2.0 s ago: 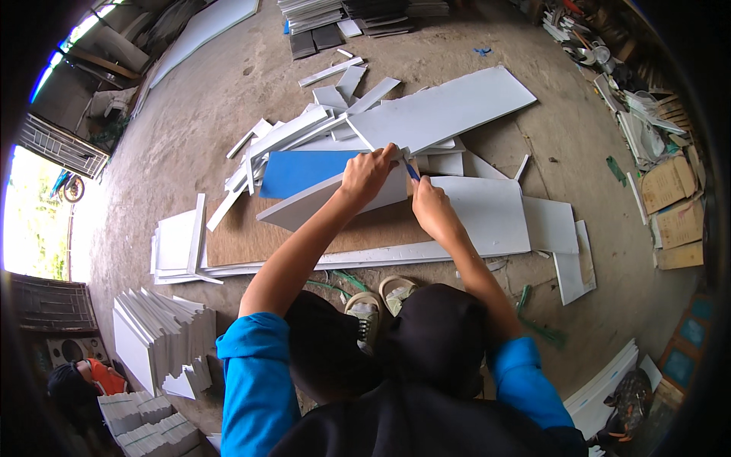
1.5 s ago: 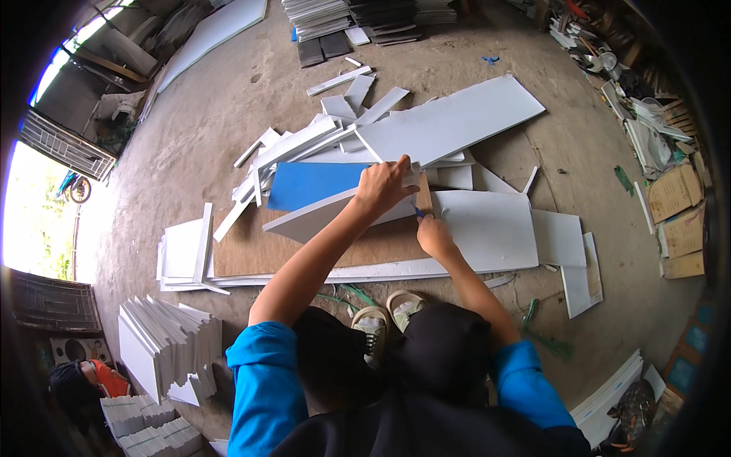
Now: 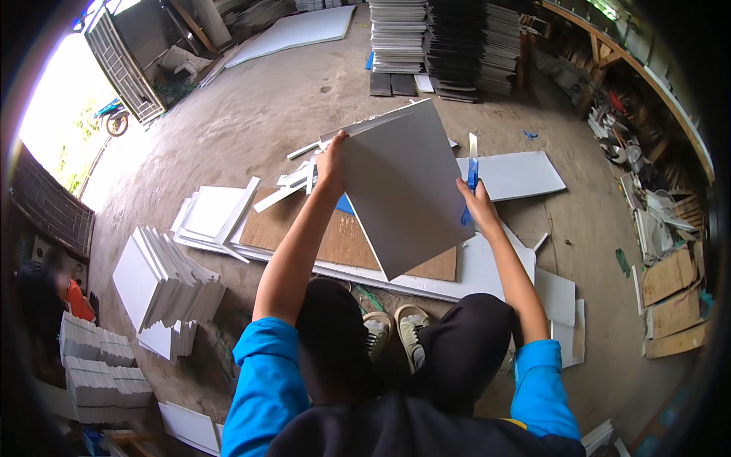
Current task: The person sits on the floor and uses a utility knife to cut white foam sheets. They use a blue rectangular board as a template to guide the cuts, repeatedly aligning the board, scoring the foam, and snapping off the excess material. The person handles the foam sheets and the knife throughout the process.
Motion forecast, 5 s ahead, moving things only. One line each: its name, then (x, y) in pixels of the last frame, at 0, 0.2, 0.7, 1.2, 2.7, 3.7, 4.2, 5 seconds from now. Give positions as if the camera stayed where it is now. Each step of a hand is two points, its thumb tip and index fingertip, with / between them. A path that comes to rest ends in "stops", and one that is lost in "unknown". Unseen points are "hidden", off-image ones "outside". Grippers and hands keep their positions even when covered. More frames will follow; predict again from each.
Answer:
blue utility knife: (472, 183) (474, 168) (447, 170) (429, 193) (451, 157) (442, 223) (425, 176) (449, 236)
blue rectangular template board: (345, 205) (345, 205) (345, 205) (345, 205) (413, 218) (385, 235) (378, 232) (383, 241)
white foam sheet: (405, 186) (393, 178) (349, 157) (332, 176) (372, 188) (372, 188) (372, 188) (405, 235)
left hand: (342, 131)/(350, 137) (319, 137)/(332, 145) (284, 162)/(295, 163) (317, 228)/(315, 225) (355, 230)/(358, 232) (345, 224)/(342, 205) (365, 244)/(342, 247) (366, 241)/(353, 222)
right hand: (460, 180)/(466, 188) (455, 175)/(469, 175) (432, 173)/(439, 170) (416, 195)/(423, 194) (443, 170)/(449, 163) (437, 239)/(443, 235) (424, 190)/(430, 183) (446, 246)/(453, 240)

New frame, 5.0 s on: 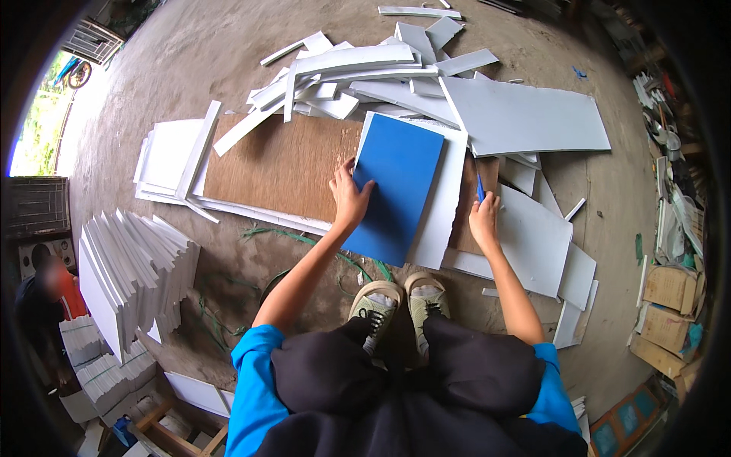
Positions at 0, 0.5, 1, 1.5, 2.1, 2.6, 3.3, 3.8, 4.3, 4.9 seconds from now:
left hand: (369, 185)/(351, 159) (377, 204)/(352, 177) (390, 214)/(353, 187) (388, 207)/(353, 180) (378, 147)/(358, 128) (376, 142)/(357, 125) (376, 142)/(366, 124) (399, 276)/(384, 219) (394, 267)/(384, 218) (395, 151)/(374, 123)
right hand: (473, 201)/(483, 194) (431, 193)/(441, 169) (429, 191)/(435, 164) (429, 191)/(435, 164) (428, 195)/(433, 171) (416, 269)/(415, 221) (417, 265)/(412, 219) unknown

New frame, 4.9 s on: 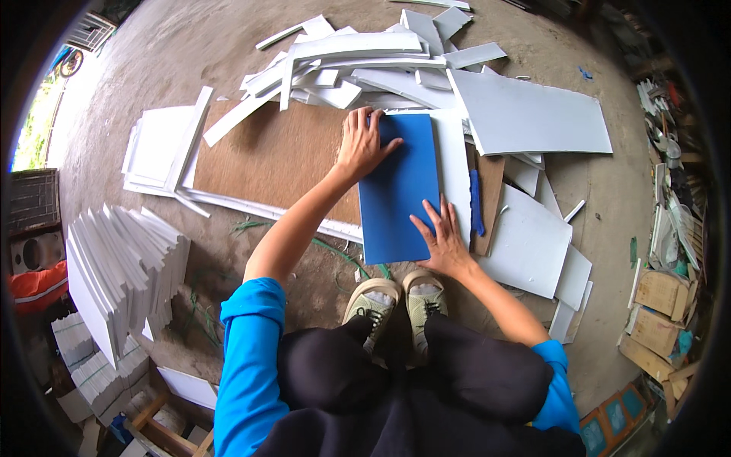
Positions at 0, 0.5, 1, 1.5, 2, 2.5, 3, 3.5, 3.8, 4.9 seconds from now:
blue utility knife: (475, 199) (475, 199) (475, 199) (475, 199) (475, 199) (467, 178) (485, 202) (479, 197) (463, 162) (430, 126)
left hand: (400, 143)/(379, 112) (415, 140)/(398, 110) (405, 136)/(384, 105) (386, 164)/(371, 133) (413, 210)/(423, 169) (407, 207)/(417, 149) (407, 209)/(407, 153) (416, 234)/(411, 156) unknown

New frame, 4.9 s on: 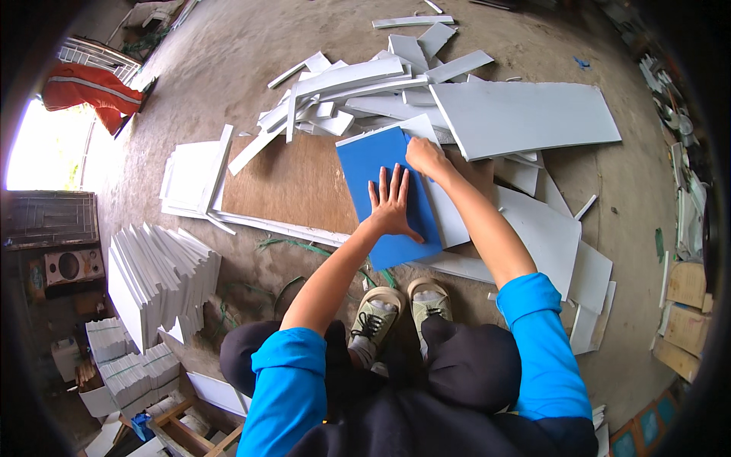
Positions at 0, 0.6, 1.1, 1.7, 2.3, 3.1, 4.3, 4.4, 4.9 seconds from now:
blue utility knife: (411, 143) (450, 244) (406, 143) (418, 181) (435, 206) (411, 153) (429, 206) (426, 203) (440, 234)
blue rectangular template board: (388, 197) (384, 198) (382, 199) (381, 199) (380, 196) (384, 198) (378, 182) stops
left hand: (415, 243)/(400, 172) (414, 241)/(398, 170) (414, 247)/(397, 175) (413, 244)/(395, 174) (410, 241)/(395, 173) (416, 247)/(400, 178) (419, 244)/(416, 199) (419, 238)/(413, 194) (417, 234)/(413, 191)
right hand: (406, 153)/(411, 155) (451, 244)/(458, 244) (406, 146)/(413, 142) (410, 170)/(412, 175) (438, 209)/(442, 208) (403, 141)/(407, 141) (432, 212)/(432, 211) (430, 208)/(431, 207) (439, 238)/(445, 236)

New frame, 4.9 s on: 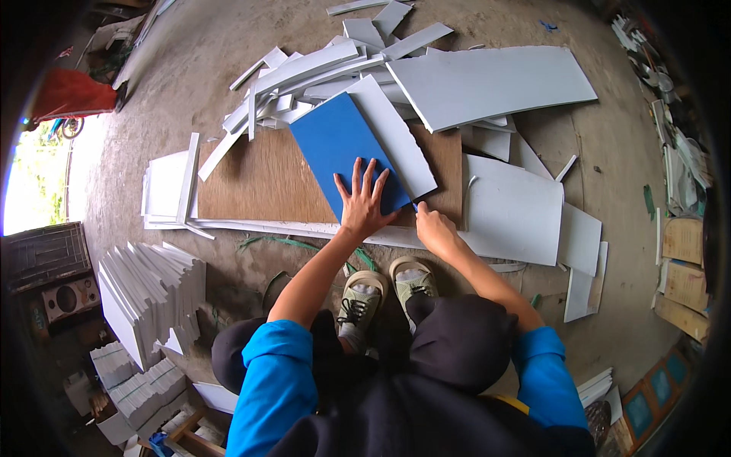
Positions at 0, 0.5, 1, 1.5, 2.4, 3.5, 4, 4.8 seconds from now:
blue utility knife: (418, 210) (426, 212) (392, 160) (398, 176) (377, 139) (390, 128) (381, 138) (409, 207)
blue rectangular template board: (348, 159) (347, 158) (350, 165) (354, 176) (357, 184) stops
left hand: (395, 212)/(386, 169) (398, 200)/(381, 163) (356, 112)/(330, 99) (362, 123)/(336, 110) (358, 126)/(339, 117) (360, 126)/(347, 115) (359, 125)/(345, 114) (372, 151)/(361, 141)
right hand: (418, 214)/(424, 212) (428, 214)/(433, 212) (392, 164)/(400, 163) (397, 178)/(405, 177) (367, 130)/(373, 135) (396, 136)/(404, 137) (363, 126)/(371, 132) (415, 217)/(417, 212)

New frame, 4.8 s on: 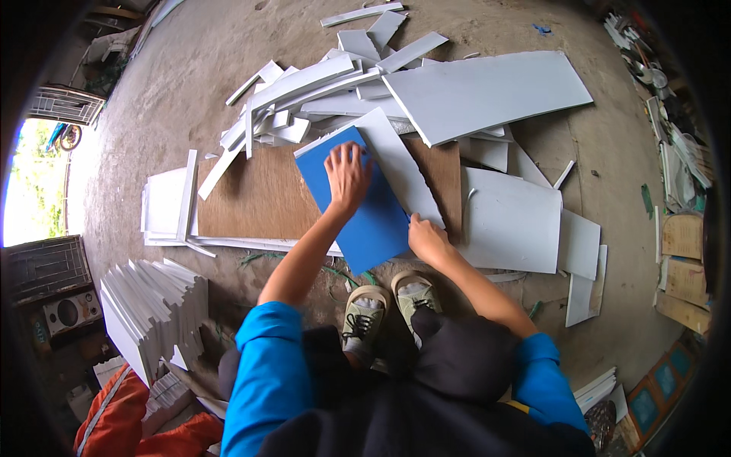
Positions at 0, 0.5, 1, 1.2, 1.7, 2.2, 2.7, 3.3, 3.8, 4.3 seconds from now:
blue utility knife: (411, 221) (405, 190) (420, 215) (424, 222) (430, 159) (419, 146) (489, 122) (493, 168) (493, 136) (484, 165)
blue rectangular template board: (355, 200) (346, 173) (349, 175) (350, 175) (343, 167) (326, 174) (279, 216) stops
white foam sheet: (382, 186) (382, 186) (382, 186) (382, 186) (370, 151) (367, 151) (364, 155) (331, 246) (359, 188) (359, 195)
left hand: (373, 166)/(362, 156) (396, 226)/(388, 189) unknown
right hand: (417, 231)/(419, 225) (408, 193)/(410, 191) (425, 224)/(428, 220) (426, 228)/(432, 226) (425, 160)/(432, 160) (398, 141)/(412, 132) (459, 104)/(477, 100) (465, 159)/(485, 151) (463, 129)/(471, 123) (477, 175)/(487, 129)

